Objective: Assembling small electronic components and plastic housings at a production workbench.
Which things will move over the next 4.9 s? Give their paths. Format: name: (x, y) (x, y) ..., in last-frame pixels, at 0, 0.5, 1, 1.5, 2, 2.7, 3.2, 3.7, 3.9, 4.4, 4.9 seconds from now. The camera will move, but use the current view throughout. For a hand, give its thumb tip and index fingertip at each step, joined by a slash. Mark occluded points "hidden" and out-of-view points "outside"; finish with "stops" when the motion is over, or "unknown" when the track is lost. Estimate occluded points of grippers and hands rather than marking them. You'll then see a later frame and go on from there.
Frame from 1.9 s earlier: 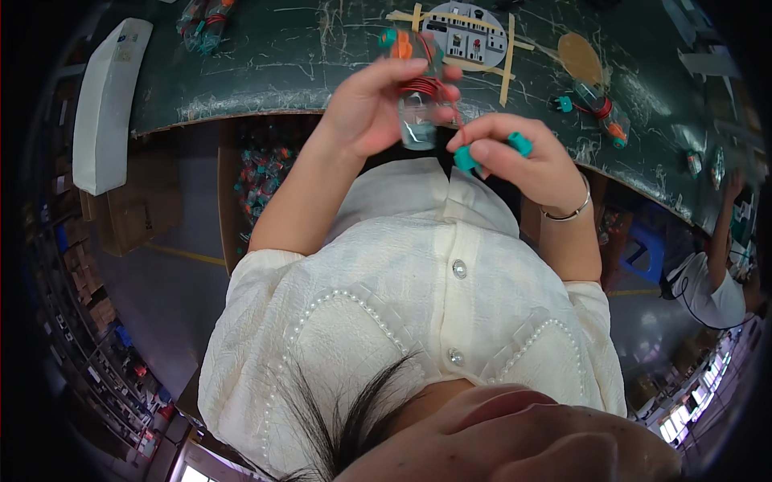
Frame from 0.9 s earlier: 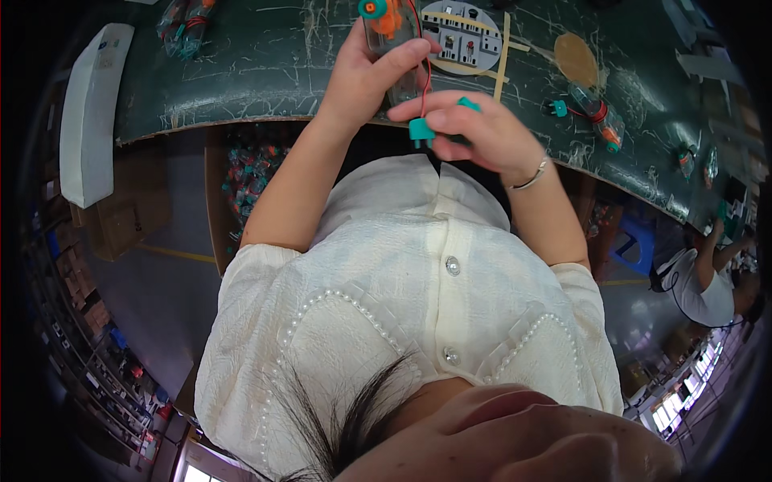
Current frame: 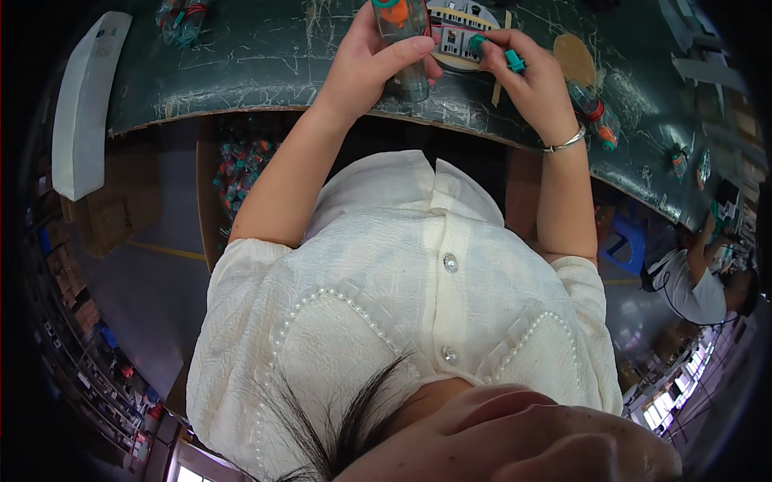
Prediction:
clear hand-crank generator with red wire: (404, 36) (405, 34) (452, 56) (454, 54) (452, 53) (447, 45) (450, 45) (456, 49) (448, 46) (454, 50) (429, 20)
teal crank handle: (514, 61) (505, 73) (499, 78) (497, 84) (509, 75) (506, 60) (479, 81) (489, 76) (484, 75) (485, 87) (492, 110)
left hand: (421, 40)/(418, 9) (430, 49)/(416, 4) (453, 90)/(439, 4) (455, 94)/(445, 12) (451, 92)/(445, 10) (449, 81)/(428, 2) (451, 82)/(428, 0) (449, 82)/(433, 4) (450, 84)/(429, 2) (456, 87)/(439, 5) (448, 58)/outside
right hand: (482, 54)/(483, 40) (478, 65)/(480, 48) (437, 75)/(482, 34) (437, 78)/(475, 27) (469, 55)/(509, 7) (503, 74)/(511, 63) (481, 104)/(490, 90) (482, 96)/(488, 84) (480, 94)/(491, 73) (477, 71)/(474, 81) (480, 103)/(478, 109)

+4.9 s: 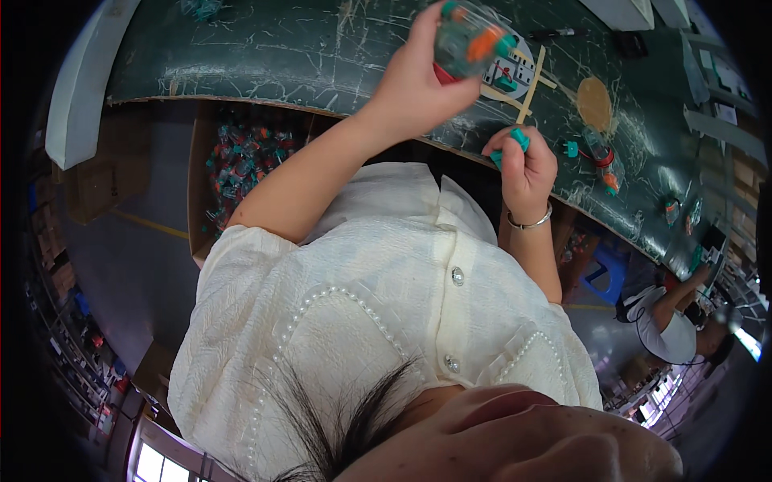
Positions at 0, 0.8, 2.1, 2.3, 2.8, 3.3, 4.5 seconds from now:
clear hand-crank generator with red wire: (468, 43) (495, 83) (478, 98) (478, 98) (477, 100) (477, 103) (467, 96)
teal crank handle: (511, 145) (533, 120) hidden hidden hidden hidden (533, 123)
left hand: (479, 86)/(459, 11) (473, 116)/(487, 34) (480, 125)/(476, 39) (481, 127)/(477, 42) (477, 132)/(472, 46) (478, 134)/(474, 48) (469, 130)/(458, 38)
right hand: (501, 137)/(497, 141) (501, 109)/(506, 91) (475, 113)/(486, 96) (474, 111)/(487, 94) (473, 110)/(484, 93) (473, 112)/(485, 94) (494, 101)/(508, 88)

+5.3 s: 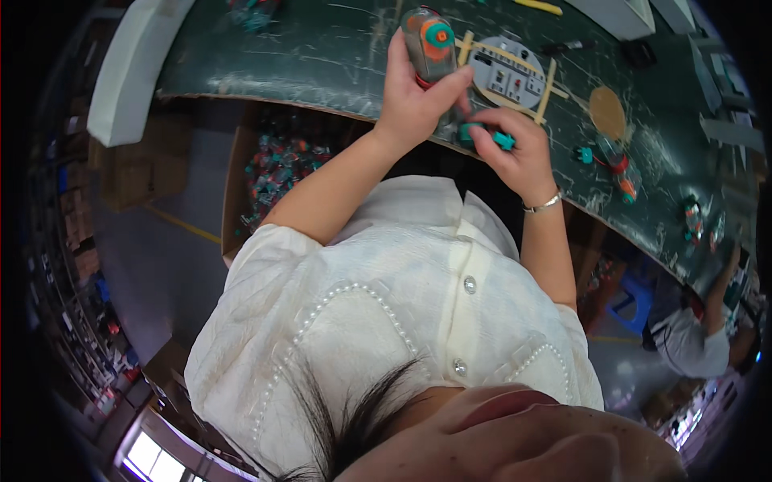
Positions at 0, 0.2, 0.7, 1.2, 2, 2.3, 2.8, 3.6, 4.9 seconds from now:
clear hand-crank generator with red wire: (431, 51) (366, 3) outside stops
teal crank handle: (503, 141) (510, 138) (631, 197) (580, 164) (502, 233) (522, 215) (494, 203) (555, 116) (541, 120)
clear hand-crank generator with red wire: (618, 167) (618, 167) (618, 167) (618, 167) (456, 120) (445, 109) (462, 122) (465, 60) (494, 90)
left hand: (465, 70)/(443, 42) (392, 17)/outside (354, 28)/outside (456, 111)/(467, 97) (462, 130)/(486, 120) (470, 158)/(505, 109) (475, 170)/(514, 121) (487, 93)/(482, 66) (491, 130)/(499, 53)
right hand: (474, 132)/(480, 127) (485, 125)/(490, 121) (622, 170)/(633, 158) (568, 157)/(585, 151) (484, 241)/(465, 207) (491, 211)/(475, 197) (472, 211)/(462, 199) (527, 101)/(530, 88) (541, 118)/(558, 83)

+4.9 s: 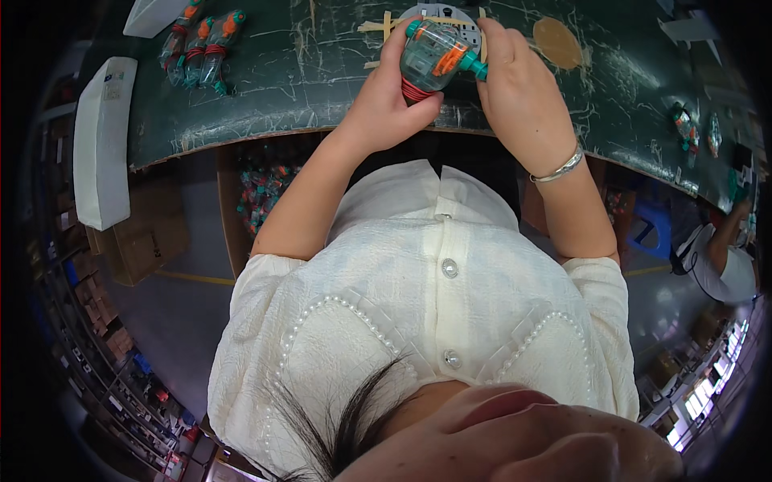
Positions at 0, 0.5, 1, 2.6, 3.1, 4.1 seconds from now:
teal crank handle: (480, 70) (468, 63) (490, 45) (463, 24) (476, 94) (496, 102)
clear hand-crank generator with red wire: (431, 58) (417, 54) (426, 55) (407, 20) (441, 74) (453, 83)
left hand: (436, 98)/(415, 20) (434, 95)/(406, 18) (434, 91)/(403, 17) (435, 49)/outside (439, 108)/(418, 29) (448, 117)/(441, 41)
right hand: (480, 68)/(482, 26) (478, 81)/(489, 49) (495, 61)/(506, 50) (452, 87)/(457, 46) (467, 100)/(468, 74) (477, 103)/(467, 103)

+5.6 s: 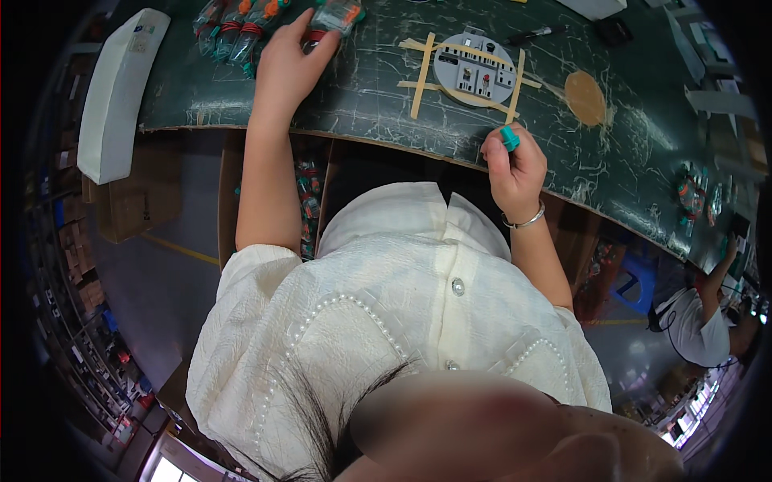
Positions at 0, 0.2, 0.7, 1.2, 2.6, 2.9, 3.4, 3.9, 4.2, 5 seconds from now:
teal crank handle: (510, 140) (513, 140) (513, 137) (571, 171) (705, 195) (687, 174) (618, 115) (581, 153) (556, 165) (511, 152)
clear hand-crank generator with red wire: (330, 22) (315, 16) (301, 39) stops
clear hand-crank generator with red wire: hidden hidden hidden hidden (677, 192) (674, 192) (582, 141) (562, 131) (536, 137) (436, 109)
clear hand-crank generator with red wire: hidden hidden hidden hidden hidden (692, 172) (616, 91) (600, 88) stops
left hand: (333, 35)/(307, 10) (310, 28)/(290, 8) (436, 101)/(440, 72) (439, 105)/(444, 82) (422, 101)/(432, 77) (425, 105)/(435, 80) (436, 104)/(444, 83) (440, 108)/(445, 86) unknown
right hand: (485, 141)/(491, 145) (487, 140)/(492, 144) (487, 138)/(489, 131) (568, 161)/(558, 157) (701, 182)/(706, 182) (690, 184)/(694, 181) (609, 103)/(611, 96) (592, 142)/(573, 98) (567, 145)/(538, 100) (465, 143)/(448, 127)

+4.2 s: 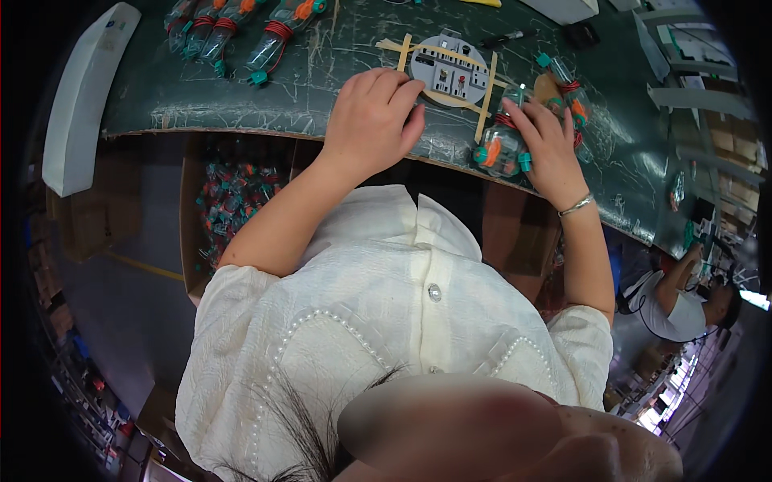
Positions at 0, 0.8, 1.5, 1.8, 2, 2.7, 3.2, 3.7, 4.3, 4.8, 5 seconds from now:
teal crank handle: (525, 161) (490, 150) (448, 153) (462, 146) (455, 141) (455, 147) (457, 150) (456, 160) (480, 154) (489, 138) (498, 122)
clear hand-crank generator with red wire: (504, 136) (413, 109) (413, 90) (410, 84) (417, 88) (428, 95) (432, 97) (427, 93) (436, 74) stops
right hand: (535, 142)/(508, 101) (444, 143)/(426, 127) (412, 150)/(402, 138) (416, 154)/(398, 167) (412, 146)/(397, 159) (415, 151)/(402, 156) (417, 156)/(400, 153) (415, 168)/(397, 165) (443, 151)/(430, 142) (473, 118)/(466, 100) (474, 104)/(466, 87)

